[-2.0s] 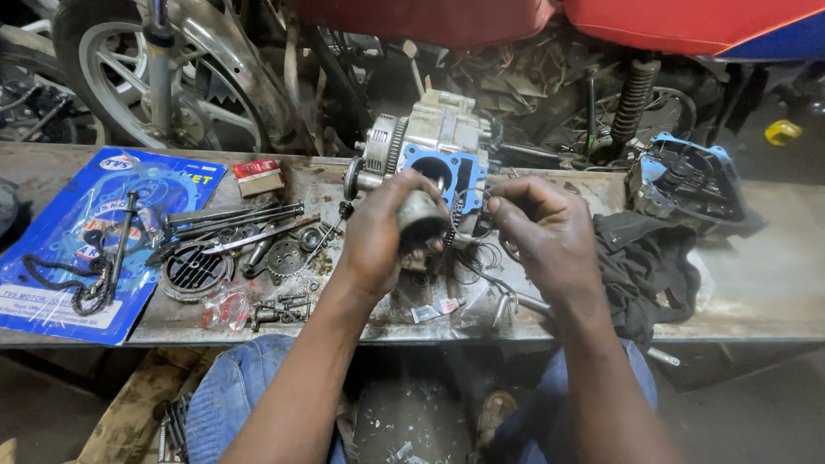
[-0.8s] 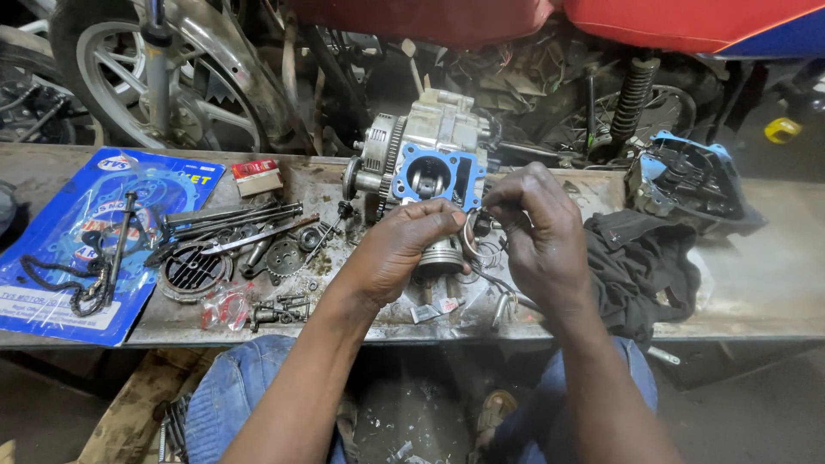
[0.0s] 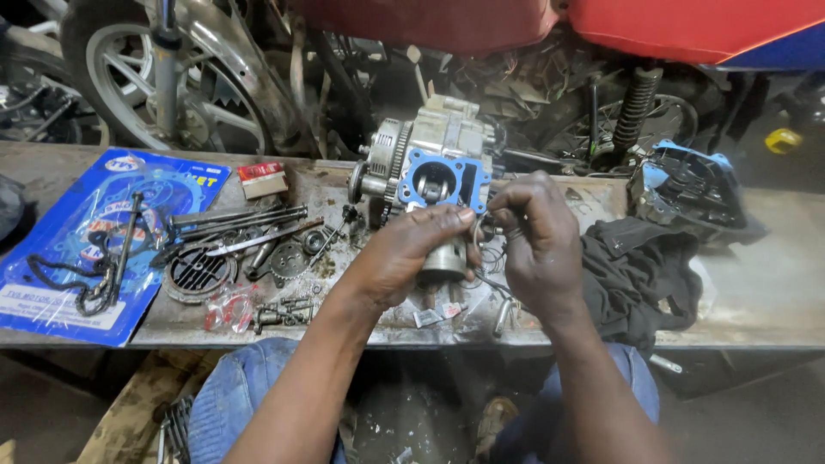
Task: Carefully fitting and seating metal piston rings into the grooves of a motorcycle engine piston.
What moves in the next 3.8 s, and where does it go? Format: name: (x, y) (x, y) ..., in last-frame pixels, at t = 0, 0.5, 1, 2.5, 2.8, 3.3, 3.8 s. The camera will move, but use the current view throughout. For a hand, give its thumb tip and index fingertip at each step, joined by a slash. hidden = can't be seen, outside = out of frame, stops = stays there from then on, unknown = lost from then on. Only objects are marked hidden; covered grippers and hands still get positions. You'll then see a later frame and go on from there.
metal engine piston: (443, 258) (436, 263) (430, 244) (440, 247) (430, 228) (449, 194) (462, 192)
thin metal piston ring: (490, 237) (488, 247) (507, 210) (482, 223) (505, 202) (507, 204) (525, 198)
left hand: (468, 216)/(478, 240) (460, 225)/(464, 234) (449, 203)/(458, 219) (471, 202)/(474, 221) (415, 170)/(446, 201) (452, 210)/(453, 162) (433, 189)/(474, 161)
right hand: (498, 202)/(492, 209) (493, 211)/(483, 223) (524, 187)/(519, 186) (503, 195)/(497, 214) (517, 191)/(509, 202) (509, 200)/(500, 192) (534, 203)/(540, 198)

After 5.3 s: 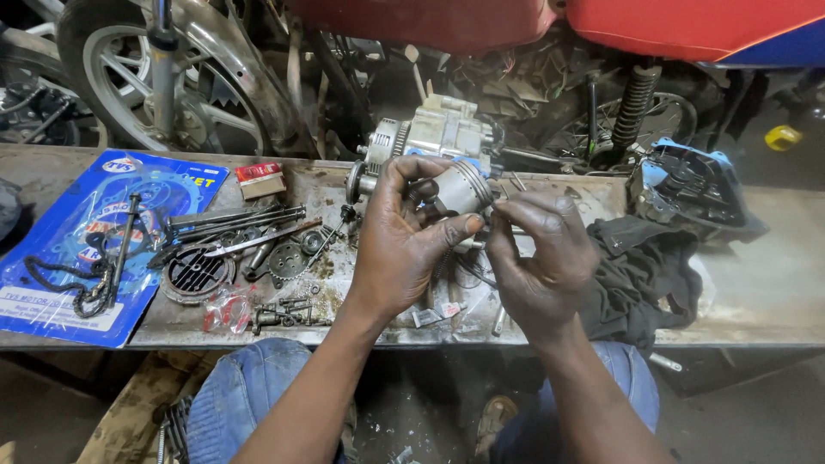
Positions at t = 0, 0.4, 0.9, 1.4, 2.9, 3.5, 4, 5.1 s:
metal engine piston: (463, 189) (461, 189) (458, 186) (454, 198) (451, 205) (455, 207) stops
thin metal piston ring: (505, 201) (506, 198) (502, 196) (500, 199) (513, 186) (514, 186) (511, 187) hidden
left hand: (480, 222)/(441, 175) (478, 221)/(440, 175) (478, 217)/(438, 179) (475, 206)/(447, 170) (437, 180)/(455, 184) (431, 179)/(475, 195) (433, 183)/(475, 181) (455, 233)/(463, 170)
right hand: (499, 212)/(502, 203) (493, 219)/(501, 209) (493, 216)/(496, 207) (488, 214)/(486, 215) (445, 226)/(482, 193) (451, 228)/(495, 191) (453, 219)/(492, 187) (479, 206)/(478, 198)

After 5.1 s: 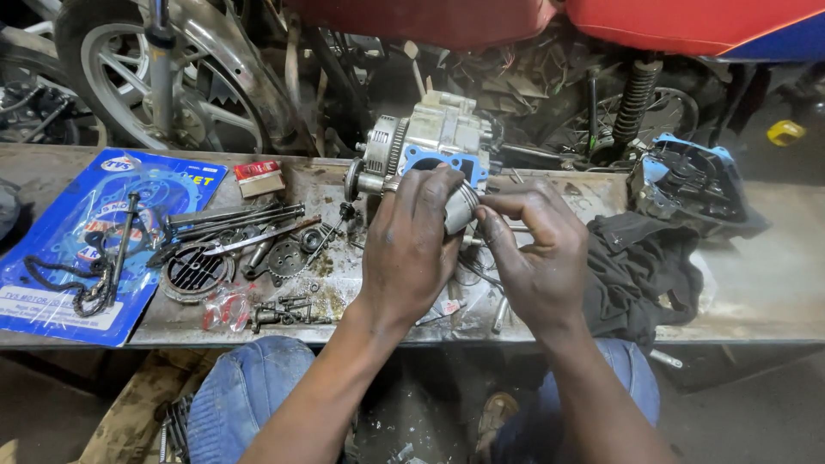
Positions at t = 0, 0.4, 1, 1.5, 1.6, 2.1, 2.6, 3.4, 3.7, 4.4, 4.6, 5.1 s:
thin metal piston ring: hidden hidden hidden hidden hidden hidden hidden (511, 206) (526, 190) (506, 191) hidden hidden
left hand: (455, 231)/(463, 168) (460, 231)/(454, 178) (455, 220)/(456, 177) (469, 222)/(459, 167) (470, 223)/(459, 169) (491, 232)/(458, 170) (491, 250)/(475, 176) (467, 243)/(469, 185) (470, 227)/(462, 180) (420, 175)/(443, 186) (424, 168)/(442, 191) (466, 199)/(458, 192)
right hand: (478, 205)/(478, 196) (479, 205)/(476, 194) (481, 209)/(475, 197) (493, 195)/(486, 186) (488, 198)/(482, 191) (496, 193)/(488, 189) (479, 244)/(488, 179) (500, 220)/(500, 179) (541, 192)/(549, 167) (498, 202)/(491, 190) (493, 200)/(485, 187) (509, 199)/(498, 193)

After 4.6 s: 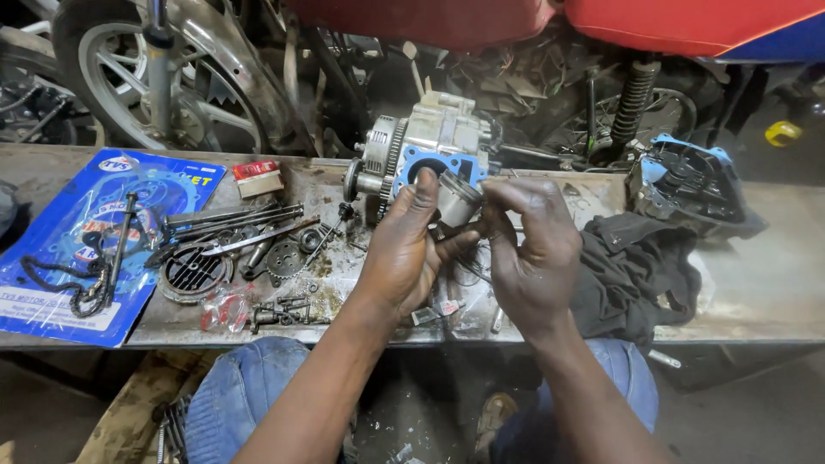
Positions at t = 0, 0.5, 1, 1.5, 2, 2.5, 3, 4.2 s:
metal engine piston: (455, 201) (463, 193) (474, 194) (470, 193) (463, 190) (468, 196) (473, 197) (464, 201)
left hand: (422, 167)/(440, 190) (465, 197)/(456, 190) (472, 202)/(466, 181) (476, 210)/(456, 172) (488, 210)/(443, 181) (504, 220)/(441, 187) (501, 221)/(444, 192) (446, 178)/(473, 187)
right hand: (491, 198)/(483, 185) (507, 198)/(496, 191) (508, 205)/(488, 205) (506, 207)/(488, 216) (515, 199)/(497, 201) (524, 198)/(511, 208) (521, 195)/(510, 205) (478, 218)/(494, 201)

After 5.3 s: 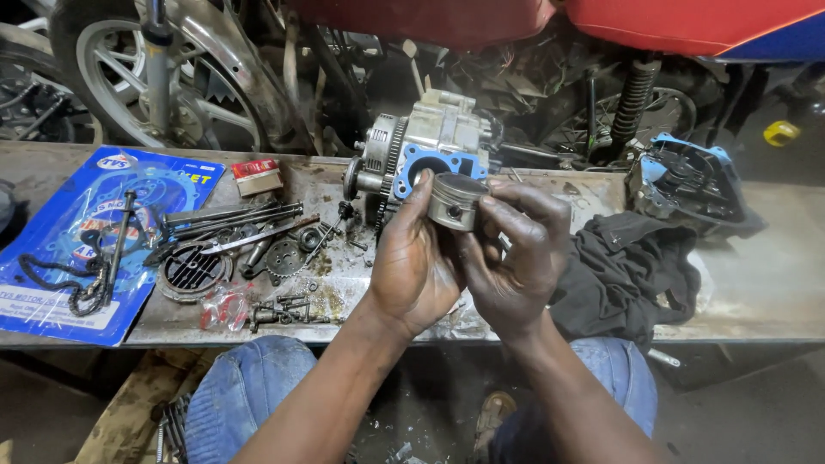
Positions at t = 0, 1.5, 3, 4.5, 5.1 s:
left hand: (429, 174)/(476, 182) (444, 189)/(482, 187) (435, 190)/(467, 181) (457, 198)/(464, 197) (449, 184)/(463, 203)
right hand: (458, 217)/(487, 197) (490, 215)/(501, 191) (469, 221)/(500, 195) (458, 217)/(480, 187) (452, 224)/(499, 188)

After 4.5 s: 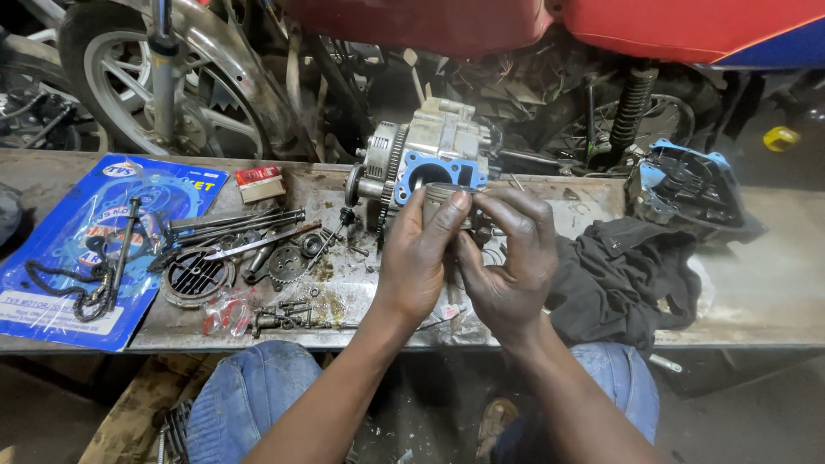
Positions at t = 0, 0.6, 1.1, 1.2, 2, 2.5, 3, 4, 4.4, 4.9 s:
left hand: (456, 203)/(463, 202) (447, 189)/(462, 207) (427, 192)/(464, 196) (422, 208)/(462, 205) (408, 176)/(467, 210) (404, 174)/(466, 198) (419, 180)/(472, 188) (427, 178)/(470, 191) (423, 175)/(468, 188) (425, 190)/(470, 197)
right hand: (457, 222)/(478, 191) (451, 228)/(496, 193) (460, 241)/(483, 189) (471, 229)/(482, 184) (462, 243)/(474, 179) (453, 249)/(469, 173) (460, 237)/(471, 174) (457, 241)/(474, 168) (465, 233)/(482, 165) (470, 240)/(486, 165)

